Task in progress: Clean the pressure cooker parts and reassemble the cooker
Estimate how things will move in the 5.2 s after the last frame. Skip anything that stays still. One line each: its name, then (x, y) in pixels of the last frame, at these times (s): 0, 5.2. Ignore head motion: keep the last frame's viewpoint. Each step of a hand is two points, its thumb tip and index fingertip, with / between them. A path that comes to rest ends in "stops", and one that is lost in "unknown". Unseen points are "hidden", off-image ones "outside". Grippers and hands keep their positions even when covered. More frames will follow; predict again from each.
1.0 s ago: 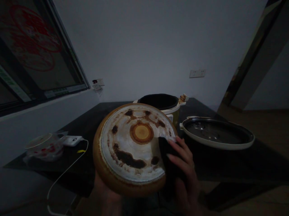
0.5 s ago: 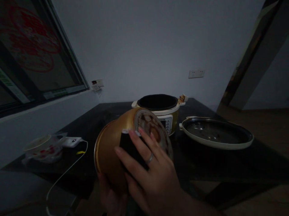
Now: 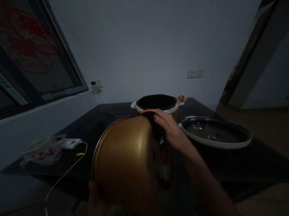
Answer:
gold inner pot: (132, 163) (138, 165)
black cloth with white edge: (155, 125) (165, 125)
left hand: (88, 185)/(93, 170) (107, 176)/(102, 165)
right hand: (152, 118)/(141, 114) (162, 134)/(155, 113)

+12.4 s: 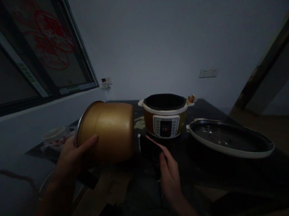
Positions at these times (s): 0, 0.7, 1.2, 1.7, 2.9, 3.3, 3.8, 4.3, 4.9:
gold inner pot: (106, 132) (116, 134) (120, 134) (120, 133) stops
black cloth with white edge: (151, 151) hidden hidden hidden (153, 159) (158, 166) (173, 153) (192, 145) (186, 153)
pressure cooker lid: (228, 138) (228, 138) (228, 138) (228, 138) (228, 138) (228, 138) (228, 138) (229, 136) (252, 147)
left hand: (97, 133)/(97, 129) (128, 140)/(130, 136) (132, 139)/(134, 135) (131, 139)/(135, 135) (155, 159)/(150, 149) (157, 164)/(156, 159) (176, 157)/(176, 149) (197, 144)/(195, 138) (190, 150)/(188, 145)
right hand: (158, 150)/(148, 141) (131, 153)/(126, 152) (134, 150)/(131, 148) (134, 149)/(130, 148) (161, 147)/(155, 145) (196, 156)/(187, 152) (270, 148)/(265, 148) (251, 145)/(258, 147) (282, 178)/outside

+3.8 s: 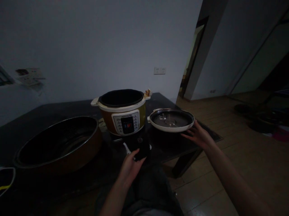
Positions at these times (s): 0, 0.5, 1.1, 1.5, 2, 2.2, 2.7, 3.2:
black cloth with white edge: (137, 147) (152, 133) (148, 142) (132, 150) (106, 158) (105, 158) (113, 152) (148, 147)
pressure cooker lid: (172, 120) (172, 120) (183, 124) (178, 139) (165, 150) (166, 150) (169, 145) (171, 145)
left hand: (140, 150)/(140, 142) (155, 131)/(154, 127) (151, 138)/(149, 135) (136, 147)/(132, 142) (114, 156)/(107, 149) (112, 155)/(104, 150) (119, 150)/(111, 144) (146, 147)/(152, 141)
right hand: (193, 121)/(191, 122) (185, 122)/(188, 122) (198, 137)/(201, 131) (203, 153)/(203, 150) (192, 162)/(188, 153) (190, 163)/(187, 151) (192, 160)/(189, 148) (192, 156)/(189, 147)

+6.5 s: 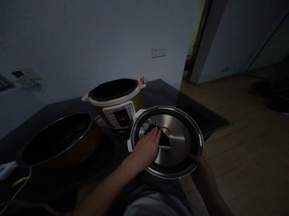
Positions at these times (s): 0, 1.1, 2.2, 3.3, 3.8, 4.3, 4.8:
black cloth with white edge: (158, 137) (180, 131) (178, 138) (169, 136) (155, 140) (172, 154) (158, 135)
left hand: (154, 146)/(160, 132) (177, 137)/(182, 126) (178, 143)/(185, 134) (165, 146)/(173, 132) (148, 148)/(159, 135) (166, 164)/(175, 149) (153, 144)/(161, 131)

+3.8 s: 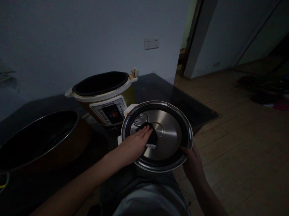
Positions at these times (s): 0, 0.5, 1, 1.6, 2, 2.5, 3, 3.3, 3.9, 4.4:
black cloth with white edge: (148, 135) (164, 148) (151, 130) (138, 145) (154, 157) (162, 149) (137, 143) (139, 136) (171, 151) (171, 126)
left hand: (141, 144)/(152, 130) (158, 159)/(168, 143) (145, 139)/(153, 126) (135, 151)/(140, 148) (156, 174)/(166, 160) (157, 160)/(172, 151) (129, 143)/(144, 145) (134, 142)/(143, 132) (167, 166)/(174, 147) (174, 135)/(174, 120)

